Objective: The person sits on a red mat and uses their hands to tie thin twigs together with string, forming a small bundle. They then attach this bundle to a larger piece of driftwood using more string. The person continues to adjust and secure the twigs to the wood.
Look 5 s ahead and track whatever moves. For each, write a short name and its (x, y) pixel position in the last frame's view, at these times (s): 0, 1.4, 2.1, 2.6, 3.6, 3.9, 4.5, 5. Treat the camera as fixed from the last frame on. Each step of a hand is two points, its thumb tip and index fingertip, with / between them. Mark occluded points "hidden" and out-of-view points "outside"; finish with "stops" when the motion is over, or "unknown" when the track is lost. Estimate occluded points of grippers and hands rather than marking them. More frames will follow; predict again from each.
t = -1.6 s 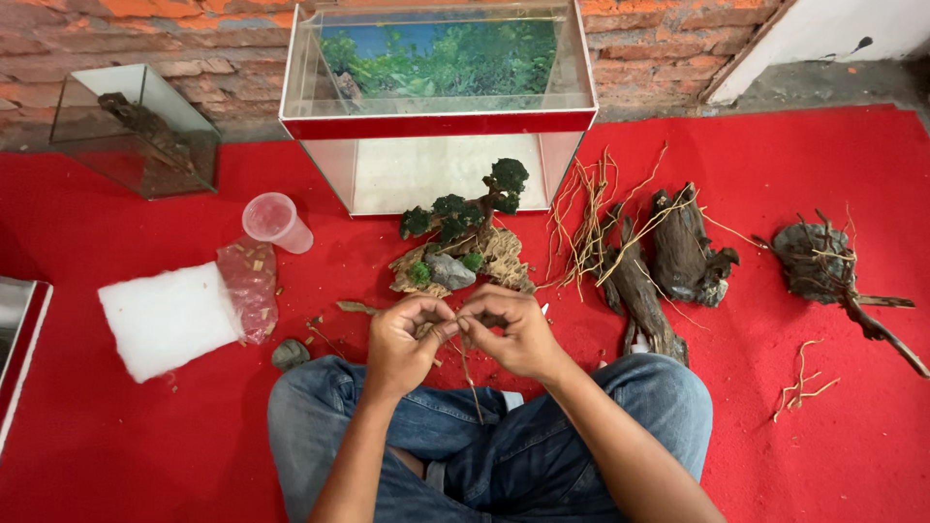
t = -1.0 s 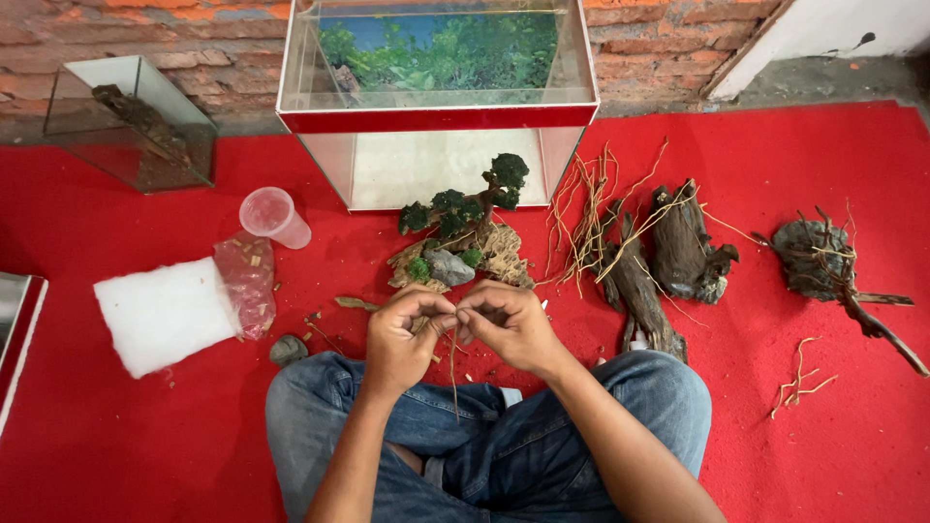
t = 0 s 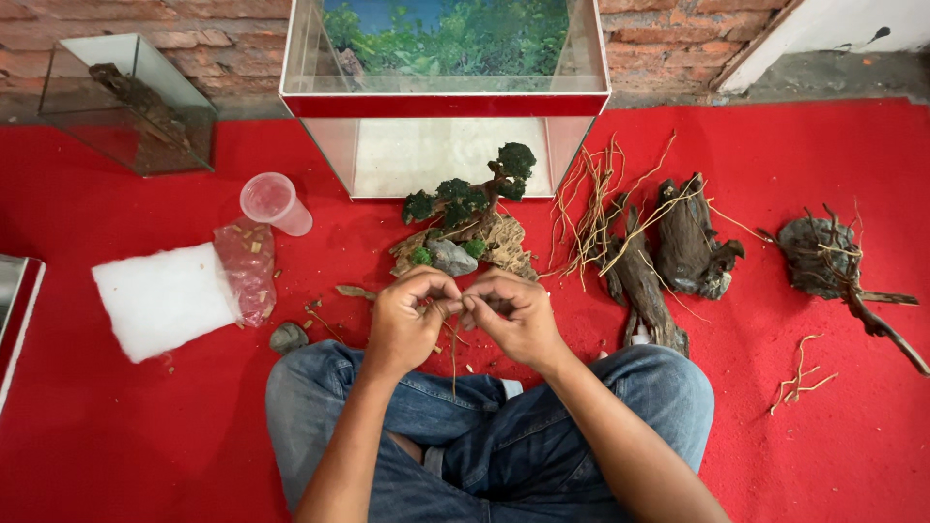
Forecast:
thin tan twig: (453, 334) (456, 333) (463, 345) (468, 332) (470, 318) (466, 302) (476, 293) (474, 294)
left hand: (462, 299)/(458, 297) (462, 300)/(457, 295) (469, 304)/(463, 302) (469, 300)/(463, 299) (454, 293)/(448, 292) (446, 284)/(438, 284) (453, 281)/(457, 273) (448, 282)/(450, 277)
right hand: (462, 302)/(462, 307) (468, 299)/(464, 300) (470, 304)/(470, 307) (472, 303)/(472, 306) (469, 298)/(462, 287) (457, 306)/(459, 302) (466, 288)/(468, 287) (468, 292)/(470, 291)

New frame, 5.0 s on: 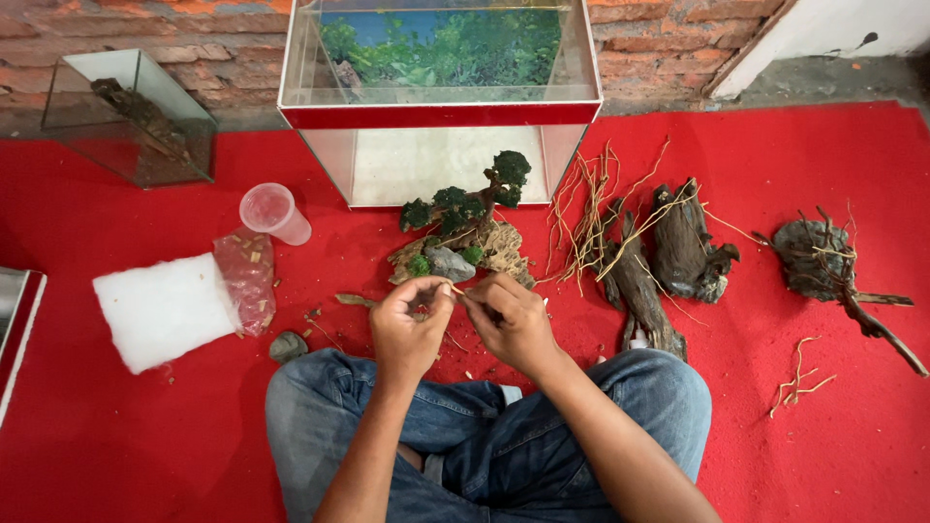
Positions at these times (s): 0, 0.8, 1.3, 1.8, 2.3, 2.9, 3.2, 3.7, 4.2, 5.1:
thin tan twig: (471, 301) (468, 306) (467, 306) (468, 304) (468, 307) (468, 312) (474, 335) (474, 341) (471, 340) (462, 344)
left hand: (444, 289)/(447, 284) (441, 292)/(445, 285) (444, 292)/(447, 287) (446, 290)/(449, 282) (442, 291)/(447, 285) (449, 293)/(445, 286) (459, 294)/(455, 288) (461, 294)/(459, 289) stops

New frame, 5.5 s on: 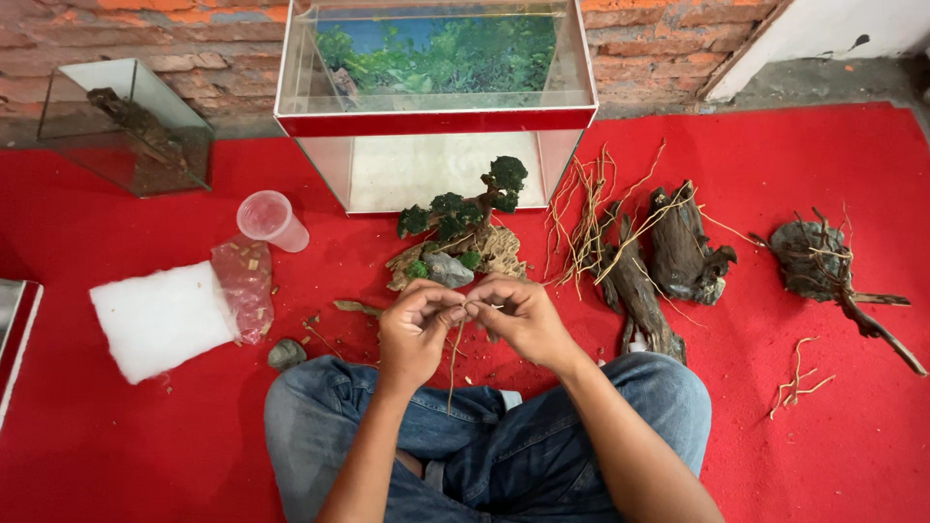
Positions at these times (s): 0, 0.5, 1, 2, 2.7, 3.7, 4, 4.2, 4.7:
thin tan twig: (455, 349) (456, 353) (458, 346) (470, 343) (468, 336) (452, 333) stops
right hand: (470, 310)/(465, 304) (469, 309)/(467, 311) (467, 305)/(462, 306) (471, 301)/(467, 304) (480, 287)/(473, 279) (471, 296)/(468, 298) (467, 301)/(465, 300) stops

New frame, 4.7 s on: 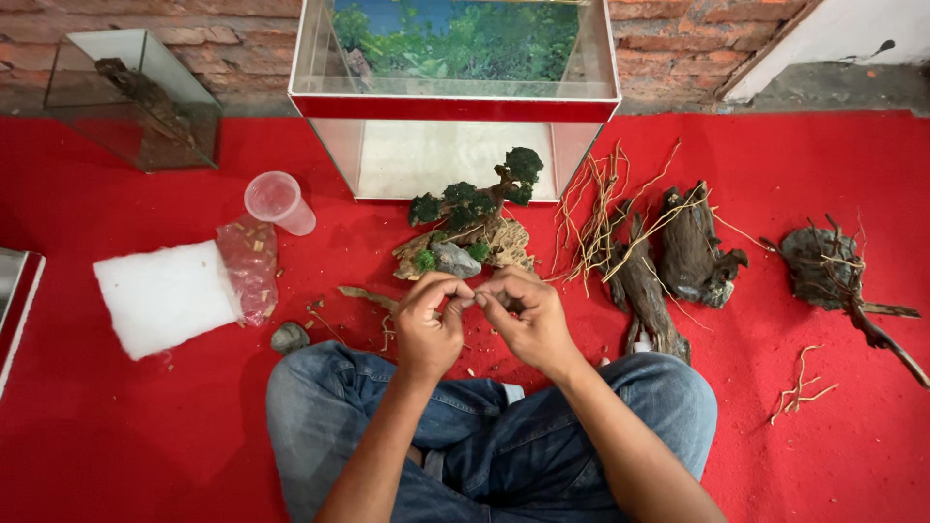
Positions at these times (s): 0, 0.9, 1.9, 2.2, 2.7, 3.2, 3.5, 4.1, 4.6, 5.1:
thin tan twig: (459, 320) (464, 313) (464, 311) (463, 308) (470, 301) (473, 298) (471, 300) (460, 308) (462, 306) (471, 310)
right hand: (476, 295)/(473, 297) (478, 296)/(478, 302) (483, 297)/(478, 297) (479, 296)/(472, 296) (482, 286)/(478, 285) (481, 284)/(476, 285) (478, 284)/(473, 285) (470, 296)/(466, 298) (468, 294)/(463, 297) (494, 277)/(488, 279)

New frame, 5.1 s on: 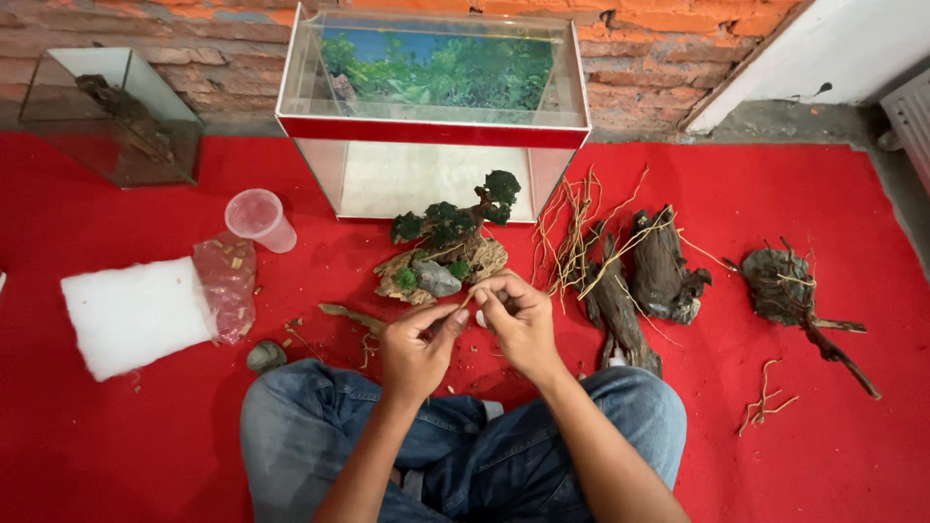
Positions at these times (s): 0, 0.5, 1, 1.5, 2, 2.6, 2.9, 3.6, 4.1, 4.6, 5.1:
thin tan twig: (452, 323) (440, 342) (445, 330) (459, 312) (453, 321) (455, 313) (471, 297) (469, 307) (465, 315) (507, 281) (506, 285)
left hand: (466, 312)/(460, 309) (461, 305)/(465, 300) (444, 293)/(448, 289) (441, 283)/(436, 268) (419, 278)/(419, 270) (434, 281)/(433, 275) (446, 290)/(451, 286) (436, 306)/(440, 296) (457, 295)/(456, 281) (451, 356)/(459, 353) (454, 358)/(462, 358)
right hand: (474, 291)/(468, 292) (473, 295)/(468, 283) (446, 321)/(439, 315) (450, 314)/(452, 312) (449, 325)/(446, 321) (454, 318)/(454, 316) (471, 303)/(470, 305) (469, 315)/(467, 310) (465, 324)/(463, 319) (509, 275)/(500, 272) (509, 273)/(501, 269)

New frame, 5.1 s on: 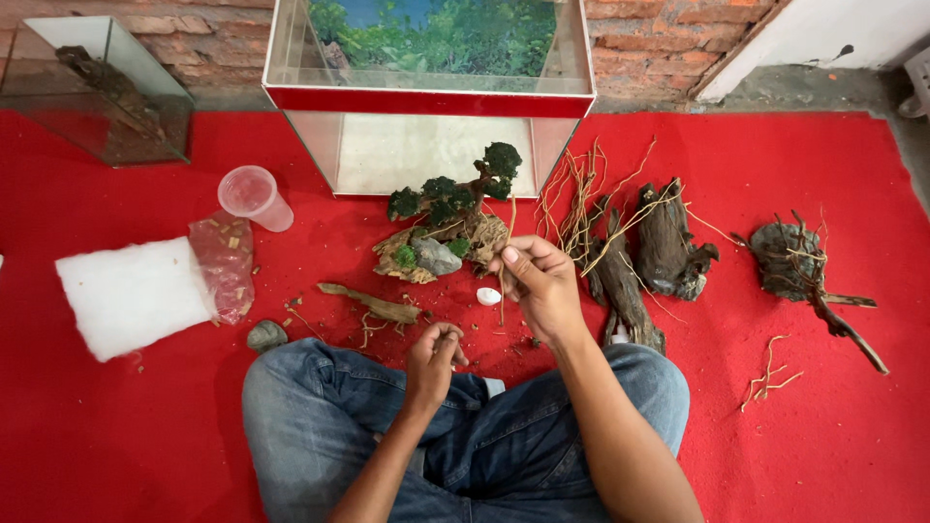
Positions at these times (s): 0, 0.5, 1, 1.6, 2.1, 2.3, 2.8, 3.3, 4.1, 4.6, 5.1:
thin tan twig: (504, 261) (496, 265) (481, 275) (474, 286) (471, 284) (472, 285) (477, 289) (477, 271) (478, 274) (470, 277) (470, 283)
left hand: (453, 336)/(462, 336) (447, 308)/(460, 314) (458, 278)/(459, 270) (450, 268)/(452, 266) (428, 269)/(449, 278) (450, 268)/(459, 266) (471, 276)/(479, 267) (475, 274)/(471, 266) (472, 275)/(478, 269) (464, 278)/(467, 274) (465, 286)/(467, 283)
right hand: (507, 249)/(499, 245) (497, 256)/(489, 252) (480, 273)/(474, 266) (474, 280)/(468, 274) (472, 282)/(466, 272) (467, 283)/(463, 275) (471, 299)/(460, 299) (486, 270)/(482, 261) (479, 273)/(475, 270) (476, 279)/(472, 271) (477, 284)/(472, 273)

